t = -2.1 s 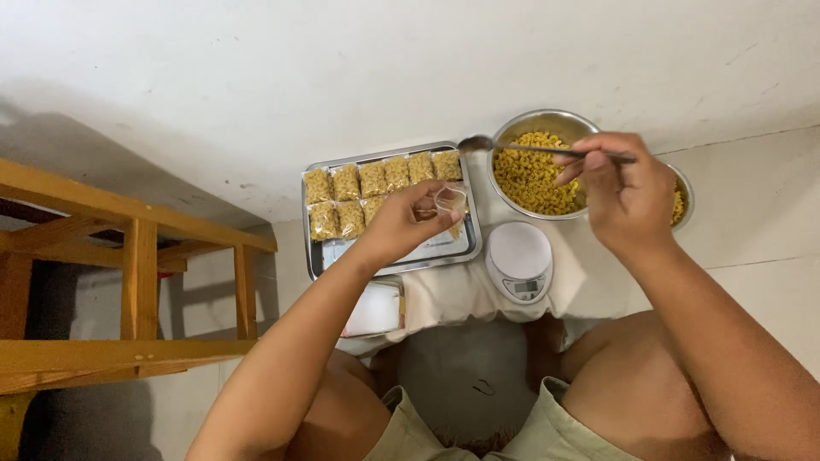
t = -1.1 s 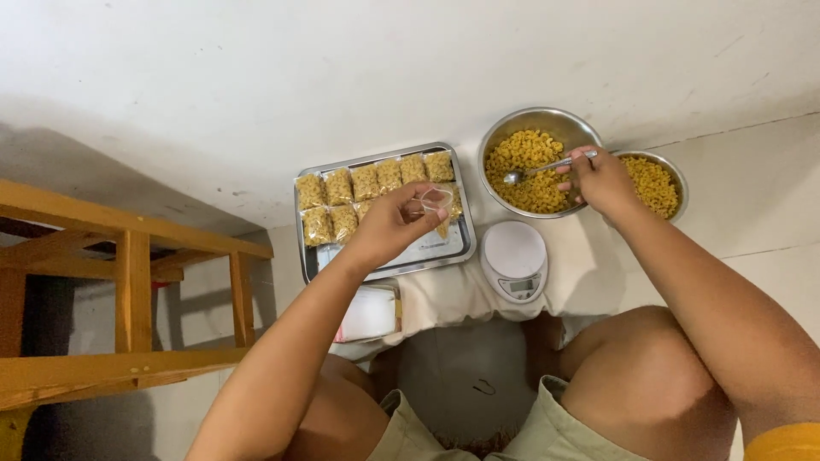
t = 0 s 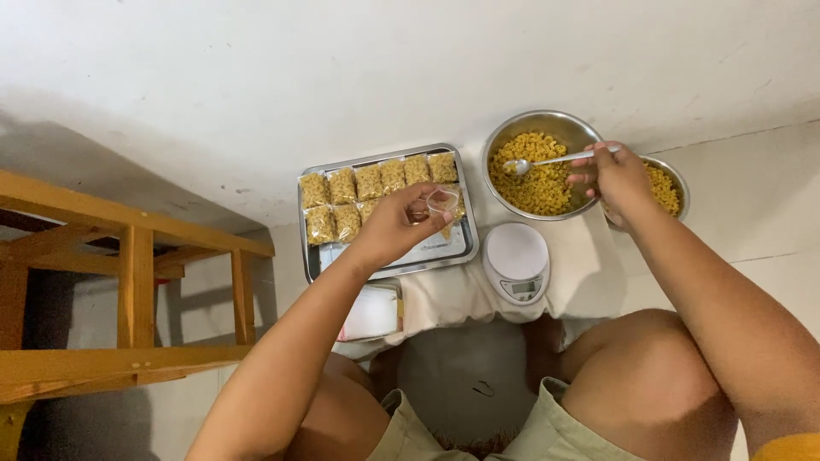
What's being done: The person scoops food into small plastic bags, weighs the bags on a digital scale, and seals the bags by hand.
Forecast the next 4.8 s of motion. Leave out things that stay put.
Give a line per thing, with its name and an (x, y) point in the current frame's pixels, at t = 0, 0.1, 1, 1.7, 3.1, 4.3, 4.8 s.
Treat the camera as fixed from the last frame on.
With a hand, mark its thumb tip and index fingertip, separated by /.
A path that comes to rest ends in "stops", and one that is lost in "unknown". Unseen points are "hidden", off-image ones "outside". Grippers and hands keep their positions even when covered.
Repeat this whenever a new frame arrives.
metal spoon: (561, 159) (563, 151) (555, 145) (540, 200) stops
small clear zip bag of yellow snacks: (443, 213) (444, 211) (444, 213) (456, 219) (513, 252) (517, 258) (517, 258)
left hand: (449, 219)/(446, 190) (450, 219)/(445, 190) (450, 215)/(448, 189) (453, 220)/(455, 187) (444, 253)/(451, 227) (397, 240)/(401, 218) (396, 240)/(400, 218)
right hand: (601, 144)/(588, 149) (608, 138)/(595, 141) (588, 138)/(577, 140) (535, 214)/(532, 172) (510, 235)/(510, 236) (510, 224)/(508, 220) (507, 224)/(504, 220)

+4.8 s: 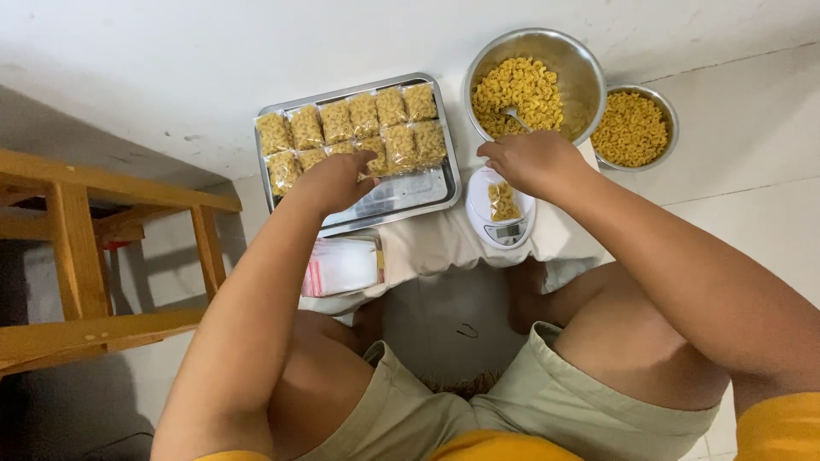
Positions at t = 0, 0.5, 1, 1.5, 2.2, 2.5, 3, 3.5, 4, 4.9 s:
small clear zip bag of yellow snacks: (501, 199) (501, 199) (502, 199) (501, 200) (447, 158) (453, 174) (459, 162) (460, 153) (463, 153) (466, 141)
left hand: (370, 185)/(374, 161) (369, 187)/(374, 161) (373, 186)/(378, 160) (391, 189)/(394, 163) (460, 176)/(450, 136) (470, 181)/(469, 160) (453, 141)/(466, 141) (472, 160)/(467, 129) (469, 151)/(466, 133) (440, 127)/(453, 122)
right hand: (492, 162)/(488, 157) (505, 182)/(491, 172) (509, 182)/(493, 165) (510, 194)/(500, 178) (464, 157)/(467, 99) (477, 152)/(468, 104) (472, 143)/(470, 96) (474, 140)/(475, 104) (476, 143)/(475, 107) (486, 127)/(472, 121)

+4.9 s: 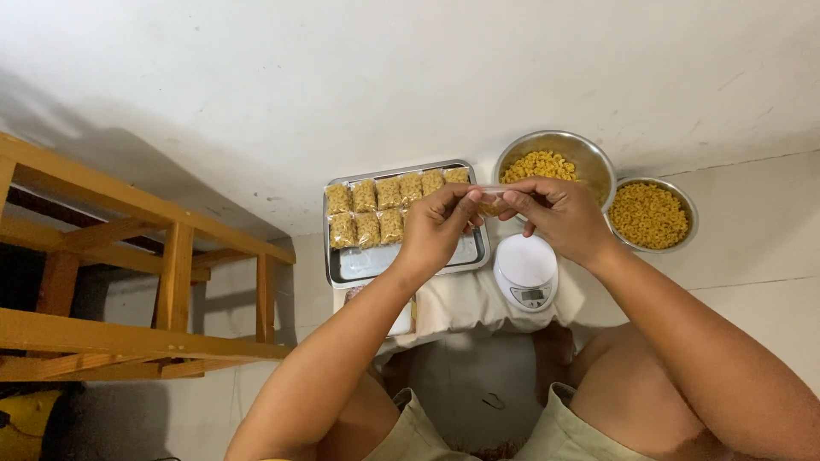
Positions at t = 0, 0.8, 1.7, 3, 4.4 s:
small clear zip bag of yellow snacks: (491, 202) (487, 210) (485, 191) (496, 205) (485, 224)
left hand: (473, 194)/(483, 192) (493, 225)/(484, 207) (494, 224)/(472, 219) (494, 231)/(488, 205) (473, 202)/(480, 209)
right hand: (508, 196)/(498, 192) (506, 197)/(505, 185) (496, 220)/(500, 179) (507, 208)/(507, 175) (506, 200)/(497, 183)

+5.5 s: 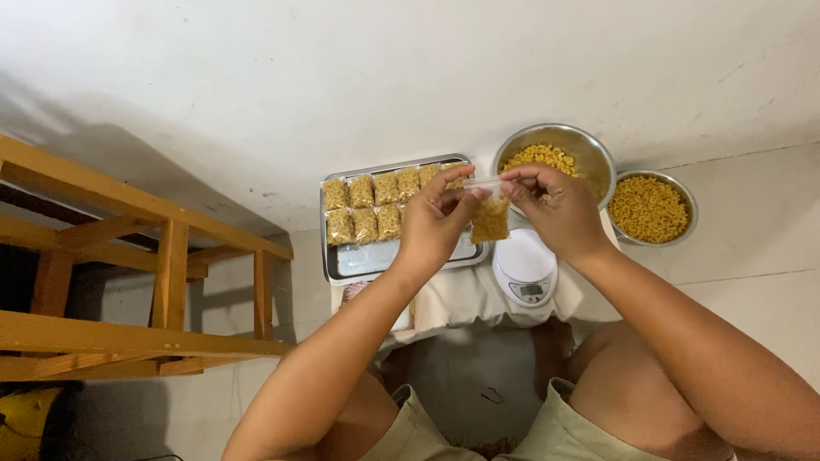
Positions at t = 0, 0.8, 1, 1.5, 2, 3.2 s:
small clear zip bag of yellow snacks: (488, 213) (485, 219) (484, 218) (484, 212) (484, 207) (463, 194)
left hand: (477, 194)/(476, 169) (469, 186)/(474, 196) (472, 185)/(476, 195) (494, 209)/(484, 204) (498, 216)/(486, 199) (456, 182)/(452, 184)
right hand: (507, 183)/(503, 176) (509, 187)/(500, 190) (498, 202)/(496, 195) (497, 203)/(494, 179) (501, 194)/(498, 175) (476, 208)/(472, 169)

